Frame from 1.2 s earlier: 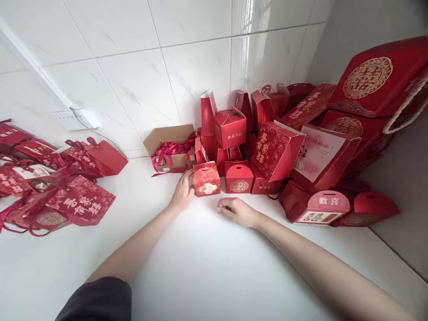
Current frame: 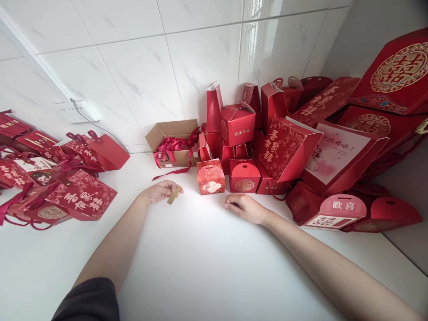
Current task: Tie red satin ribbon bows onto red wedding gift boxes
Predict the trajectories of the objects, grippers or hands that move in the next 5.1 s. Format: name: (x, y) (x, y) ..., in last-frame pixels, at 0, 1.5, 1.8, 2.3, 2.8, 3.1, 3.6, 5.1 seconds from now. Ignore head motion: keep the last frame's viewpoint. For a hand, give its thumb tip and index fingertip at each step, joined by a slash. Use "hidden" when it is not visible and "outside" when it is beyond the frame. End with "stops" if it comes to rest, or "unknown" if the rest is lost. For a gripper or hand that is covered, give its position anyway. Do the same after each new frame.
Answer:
tan strip: (175, 193) (234, 213) (226, 208) (219, 225) (224, 234) (234, 231) stops
red cube gift box with gold lettering: (237, 124) (237, 124) (237, 124) (237, 124) (237, 124) (237, 124) (245, 113) (255, 108)
small tapered red gift box: (203, 148) (203, 148) (203, 148) (203, 148) (203, 148) (203, 148) hidden (218, 136)
left hand: (176, 194)/(173, 192) (236, 217)/(241, 207) (232, 204)/(235, 202) (232, 206)/(231, 214) (237, 213)/(237, 217) (234, 209)/(237, 200) (220, 141)/(219, 133) (204, 131)/(211, 116)
right hand: (226, 205)/(230, 211) outside outside/(419, 129) (367, 144)/(367, 134) (273, 147)/(268, 150) (231, 132)/(249, 105) (235, 128)/(276, 95) (244, 123)/(297, 84)

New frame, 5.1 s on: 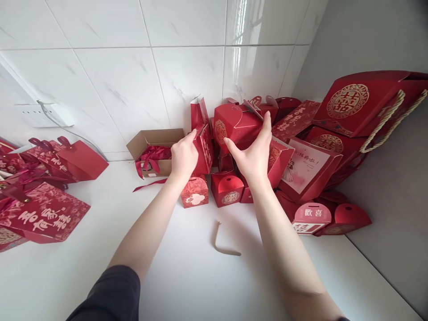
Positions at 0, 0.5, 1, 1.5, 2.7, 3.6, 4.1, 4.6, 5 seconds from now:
small red floral gift box: (195, 193) (195, 193) (195, 193) (195, 193) (202, 194) (197, 192) (190, 204) (187, 223) (185, 241)
tan strip: (219, 247) (219, 247) (219, 247) (219, 247) (219, 247) (219, 247) (221, 225) (201, 179) (191, 190)
red cube gift box with gold lettering: (237, 127) (240, 121) (234, 129) (224, 135) (225, 139) stops
small tapered red gift box: (203, 150) (210, 151) (192, 168) stops
left hand: (190, 144)/(197, 130) (201, 139)/(210, 127) (212, 163)/(216, 153) (214, 163)/(214, 154) (211, 183)/(205, 171) (197, 186)/(194, 170) (187, 197)/(188, 183) unknown
right hand: (228, 140)/(272, 109) (231, 138)/(283, 100) (224, 142)/(263, 116) (217, 148)/(242, 126) (321, 161)/(323, 160) (285, 166)/(284, 161) (232, 248)/(221, 248) (209, 193)/(200, 190) (202, 202)/(188, 198)

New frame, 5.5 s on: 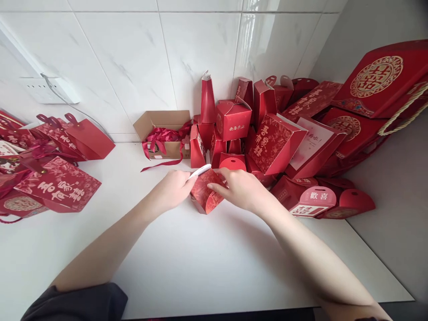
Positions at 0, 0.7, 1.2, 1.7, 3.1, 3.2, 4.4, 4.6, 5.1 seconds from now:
small red floral gift box: (207, 191) (217, 200) (218, 196) (214, 196) (220, 202) (220, 200) (227, 204) (223, 203) (216, 199)
left hand: (199, 176)/(198, 188) (204, 182)/(210, 180) (212, 205)/(215, 208) (204, 214)/(205, 208) unknown
right hand: (212, 184)/(219, 180) (232, 194)/(227, 199) (230, 226)/(230, 217) (227, 200)/(218, 200) (249, 214)/(224, 181) (244, 206)/(225, 183) (239, 195)/(234, 188) (229, 189)/(227, 183) (228, 207)/(212, 188)

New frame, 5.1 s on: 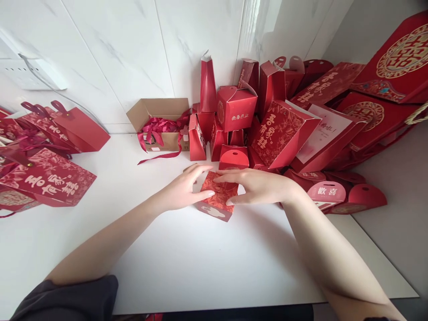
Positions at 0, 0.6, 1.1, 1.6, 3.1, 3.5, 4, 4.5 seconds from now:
red satin ribbon: (160, 156) (152, 159) (173, 123) (246, 172) (247, 186) (247, 183) (273, 189) (275, 205)
left hand: (214, 193)/(215, 170) (186, 160)/(181, 147) (189, 131)/(185, 123) (234, 166)/(234, 177) (245, 172)/(251, 176) (246, 160)/(248, 177) (257, 211)/(270, 214) (261, 254)/(271, 262)
right hand: (229, 203)/(211, 183) (236, 184)/(229, 180) (237, 184)/(229, 179) (248, 148)/(234, 179) (245, 156)/(261, 177) (245, 157)/(258, 177) (254, 161)/(270, 179) (252, 152)/(266, 166)

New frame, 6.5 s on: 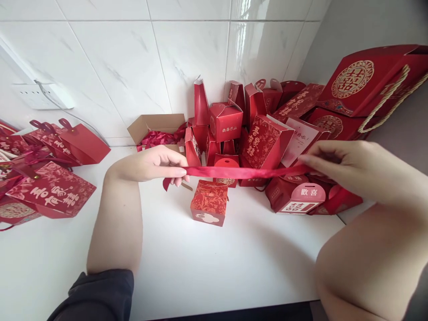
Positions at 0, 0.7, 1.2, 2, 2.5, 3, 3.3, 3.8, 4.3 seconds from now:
red satin ribbon: (241, 173) (241, 189) (261, 187) (251, 186) (253, 192) (248, 200) (250, 200) (248, 205) (249, 200)
left hand: (188, 175)/(187, 184) (222, 191)/(216, 180) (210, 200)/(205, 187) (207, 171)/(212, 176) (232, 177)/(224, 184) (215, 189)/(217, 192) (216, 192)/(219, 193) (217, 194)/(224, 191) (226, 188)/(220, 194)
right hand: (302, 161)/(322, 164) (246, 175)/(245, 175) (253, 172)/(239, 158) (234, 161)/(238, 164) (230, 175)/(236, 179) (237, 188)/(255, 197) (239, 183)/(256, 194) (234, 192)/(253, 199) (239, 187)/(257, 194)

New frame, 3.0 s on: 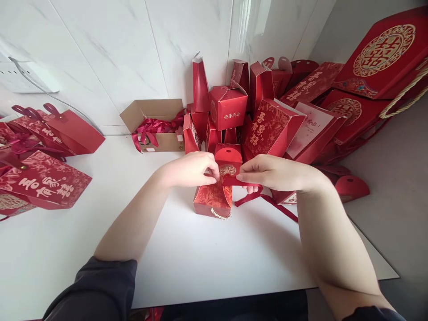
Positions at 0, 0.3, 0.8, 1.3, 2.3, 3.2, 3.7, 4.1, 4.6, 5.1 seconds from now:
red satin ribbon: (251, 192) (252, 192) (250, 197) (251, 192) (241, 202) (232, 202) (232, 202) (225, 193) (210, 182) (215, 181)
left hand: (215, 180)/(217, 184) (217, 183)/(220, 184) (217, 186)/(224, 182) (227, 179)/(220, 185) (220, 178)/(216, 182) (198, 188)/(186, 186) (201, 191)/(195, 183) (198, 173)/(193, 178) (167, 121)/(167, 131) (167, 121)/(167, 93)
right hand: (240, 179)/(258, 189) (242, 174)/(259, 186) (236, 184)/(256, 191) (241, 178)/(260, 186) (227, 174)/(232, 180) (208, 177)/(218, 186) (204, 178)/(213, 188) (208, 173)/(214, 180) (231, 192)/(242, 194) (249, 170)/(239, 169)

